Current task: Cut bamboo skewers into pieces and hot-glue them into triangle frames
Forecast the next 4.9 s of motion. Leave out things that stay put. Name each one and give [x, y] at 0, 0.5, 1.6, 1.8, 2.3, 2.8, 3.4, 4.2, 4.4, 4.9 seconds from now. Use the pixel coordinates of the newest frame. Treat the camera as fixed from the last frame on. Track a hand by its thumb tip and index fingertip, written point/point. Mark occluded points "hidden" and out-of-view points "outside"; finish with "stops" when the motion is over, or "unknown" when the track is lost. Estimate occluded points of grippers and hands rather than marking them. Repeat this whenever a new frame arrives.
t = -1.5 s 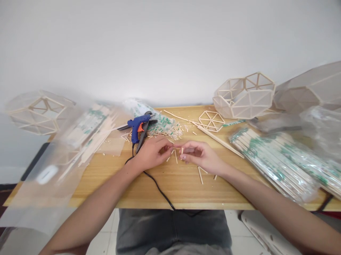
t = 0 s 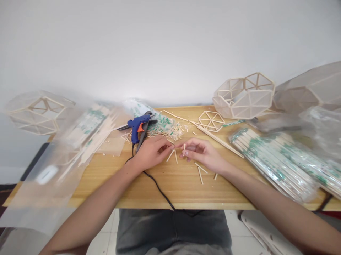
right hand: [182, 153]/[184, 150] [182, 154]/[184, 151] [181, 154]/[183, 152] [182, 151]/[184, 150] [181, 153]/[183, 151] [180, 154]/[183, 152] [183, 148]/[185, 146] stops

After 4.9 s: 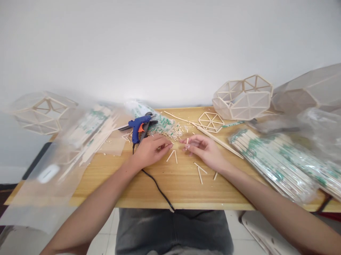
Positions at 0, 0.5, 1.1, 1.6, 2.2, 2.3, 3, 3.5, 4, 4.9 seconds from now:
blue hot glue gun: [139, 125] [139, 125] [139, 125] [139, 125] [139, 125] [139, 125] [139, 125] [138, 123] [136, 119] [153, 129]
left hand: [170, 145]/[171, 146] [169, 145]/[170, 147] [167, 143]/[167, 146] [168, 144]/[168, 146] [167, 144]/[167, 146] [167, 142]/[165, 146] [165, 138]/[167, 136] [140, 125]/[133, 133] [141, 123]/[134, 131] [158, 133]/[155, 142]
right hand: [184, 146]/[186, 144] [185, 146]/[187, 143] [186, 144]/[188, 143] [185, 144]/[187, 143] [185, 145]/[187, 144] [185, 145]/[186, 143] [184, 147]/[182, 145] [186, 145]/[181, 138] [186, 144]/[184, 137] [185, 143]/[184, 142]

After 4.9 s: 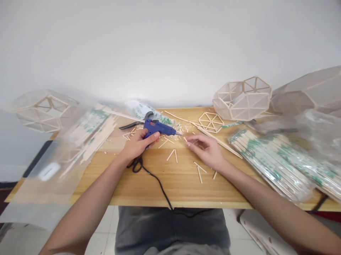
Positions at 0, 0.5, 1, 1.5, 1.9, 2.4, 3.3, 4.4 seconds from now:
blue hot glue gun: [155, 128] [156, 129] [156, 129] [150, 124] [141, 122] [144, 122] [142, 124] [142, 124]
short bamboo stick: [186, 140] [186, 141] [186, 141] [189, 137] [182, 146] [179, 149] [181, 151] [181, 152]
left hand: [159, 133]/[156, 142] [161, 135]/[150, 144] [161, 135]/[150, 144] [154, 128]/[148, 138] [145, 122]/[140, 136] [149, 129]/[144, 132] [175, 156]/[170, 156] [179, 163]/[174, 156]
right hand: [186, 143]/[185, 141] [186, 143]/[184, 143] [185, 144]/[184, 143] [188, 141]/[187, 139] [184, 148]/[182, 148] [183, 151]/[178, 151] [184, 153]/[179, 152] [183, 154]/[179, 153]

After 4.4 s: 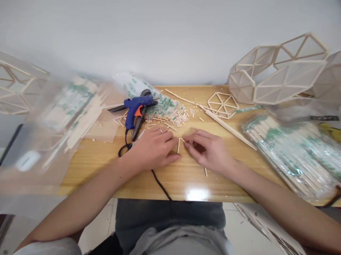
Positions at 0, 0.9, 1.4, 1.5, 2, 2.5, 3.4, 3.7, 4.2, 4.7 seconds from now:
blue hot glue gun: [135, 106] [135, 106] [135, 106] [135, 106] [135, 106] [135, 106] [135, 106] [135, 106] [135, 104] [131, 96]
left hand: [181, 154]/[175, 144] [180, 152]/[178, 144] [180, 153]/[178, 144] [180, 152]/[179, 144] [180, 152]/[179, 144] [180, 152]/[178, 145] [172, 141]/[168, 142] [172, 140]/[169, 142] [132, 105]/[125, 115] [137, 102]/[129, 113]
right hand: [187, 143]/[182, 142] [187, 143]/[182, 141] [187, 142]/[182, 142] [187, 142]/[182, 141] [187, 143]/[182, 142] [188, 142]/[182, 143] [187, 140]/[184, 134] [187, 140]/[185, 135] [192, 135]/[189, 133] [187, 140]/[184, 140]

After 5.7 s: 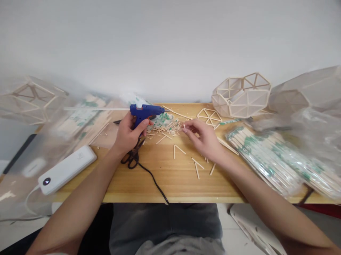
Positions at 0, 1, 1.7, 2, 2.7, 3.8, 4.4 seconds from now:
blue hot glue gun: [143, 112] [149, 120] [150, 120] [150, 120] [138, 115] [137, 117] [137, 117]
short bamboo stick: [184, 127] [178, 129] [180, 130] [179, 131] [183, 129] [172, 137] [170, 144]
left hand: [149, 119]/[146, 117] [153, 124]/[150, 136] [153, 125]/[147, 137] [154, 125]/[148, 137] [136, 111]/[137, 126] [173, 144]/[172, 141] [165, 147]/[167, 149]
right hand: [183, 129]/[182, 129] [181, 131]/[180, 130] [181, 132]/[179, 130] [181, 132]/[179, 131] [183, 130]/[181, 132] [173, 142]/[174, 141] [180, 151]/[179, 150]

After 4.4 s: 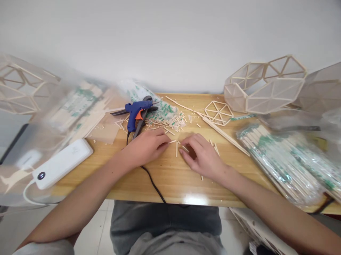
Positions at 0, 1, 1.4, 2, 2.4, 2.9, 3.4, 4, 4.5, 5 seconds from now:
left hand: [167, 144]/[169, 146] [171, 146]/[171, 148] [173, 147]/[172, 147] [172, 147]/[170, 150] [171, 147]/[168, 151] [172, 146]/[168, 151] [172, 146]/[171, 147] [168, 135]/[159, 143] [169, 148]/[166, 148] [171, 148]/[175, 146]
right hand: [182, 149]/[182, 148] [179, 158]/[174, 156] [180, 157]/[174, 156] [180, 157]/[174, 156] [179, 158]/[174, 156] [179, 159]/[174, 155] [182, 151]/[179, 147] [186, 143]/[187, 144] [182, 147]/[183, 148] [182, 149]/[181, 148]

